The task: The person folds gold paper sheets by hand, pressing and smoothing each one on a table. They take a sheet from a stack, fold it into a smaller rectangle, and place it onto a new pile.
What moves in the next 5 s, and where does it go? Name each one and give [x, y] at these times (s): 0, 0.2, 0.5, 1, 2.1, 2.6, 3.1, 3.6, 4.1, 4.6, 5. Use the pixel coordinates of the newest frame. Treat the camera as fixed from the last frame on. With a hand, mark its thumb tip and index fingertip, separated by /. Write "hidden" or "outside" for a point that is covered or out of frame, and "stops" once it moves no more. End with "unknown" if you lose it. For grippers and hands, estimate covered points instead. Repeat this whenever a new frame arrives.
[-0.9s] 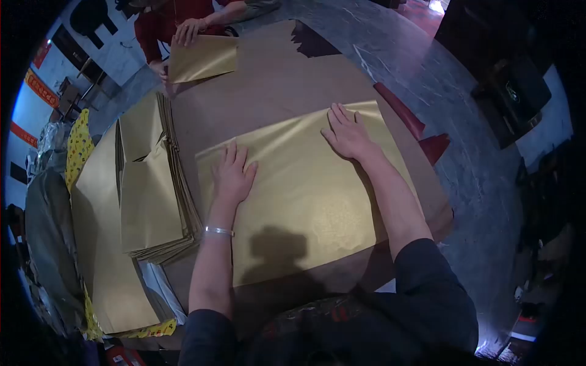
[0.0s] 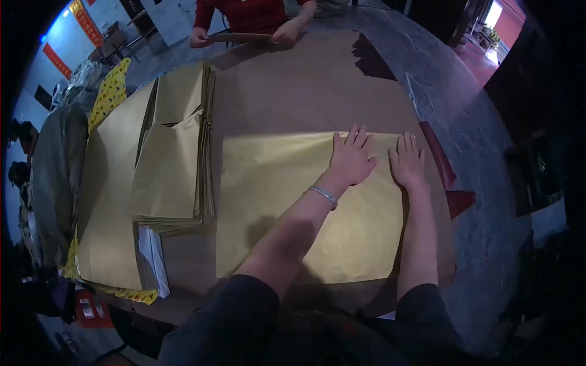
large gold paper sheet: [316, 205] [315, 204] [321, 203] [330, 204] [322, 205] [319, 205] [309, 211] [303, 226] [294, 224] [296, 209] [299, 206]
left hand: [373, 159]/[366, 136] [327, 158]/[314, 131] [263, 152]/[244, 131] [253, 149]/[246, 133] [355, 160]/[350, 138] [256, 151]/[242, 134] [265, 231]/[265, 203] [225, 265]/[228, 259] [215, 275]/[220, 270] [219, 279]/[220, 273] [219, 280]/[222, 272]
right hand: [392, 150]/[403, 136] [392, 150]/[404, 135] [393, 149]/[404, 136] [261, 162]/[266, 140] [395, 148]/[405, 133] [397, 144]/[407, 130] [352, 194]/[355, 170] [307, 246]/[305, 231] [270, 251]/[264, 236] [231, 190]/[231, 165] [224, 160]/[229, 138]

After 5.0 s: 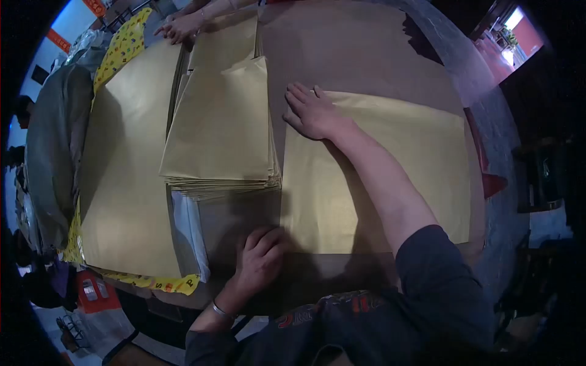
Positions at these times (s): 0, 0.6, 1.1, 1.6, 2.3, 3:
large gold paper sheet: [380, 172] [376, 175] [393, 175] [397, 173] [397, 172] [382, 180]
left hand: [280, 255]/[287, 245] [317, 221]/[312, 191] [337, 112]/[335, 99] [326, 104]/[320, 89] [318, 103]/[312, 88] [299, 103]/[294, 89]
right hand: [286, 115]/[290, 92] [295, 143]/[293, 113] [317, 181]/[316, 150] [333, 114]/[332, 95] [409, 114]/[418, 100] [439, 144]/[447, 127]

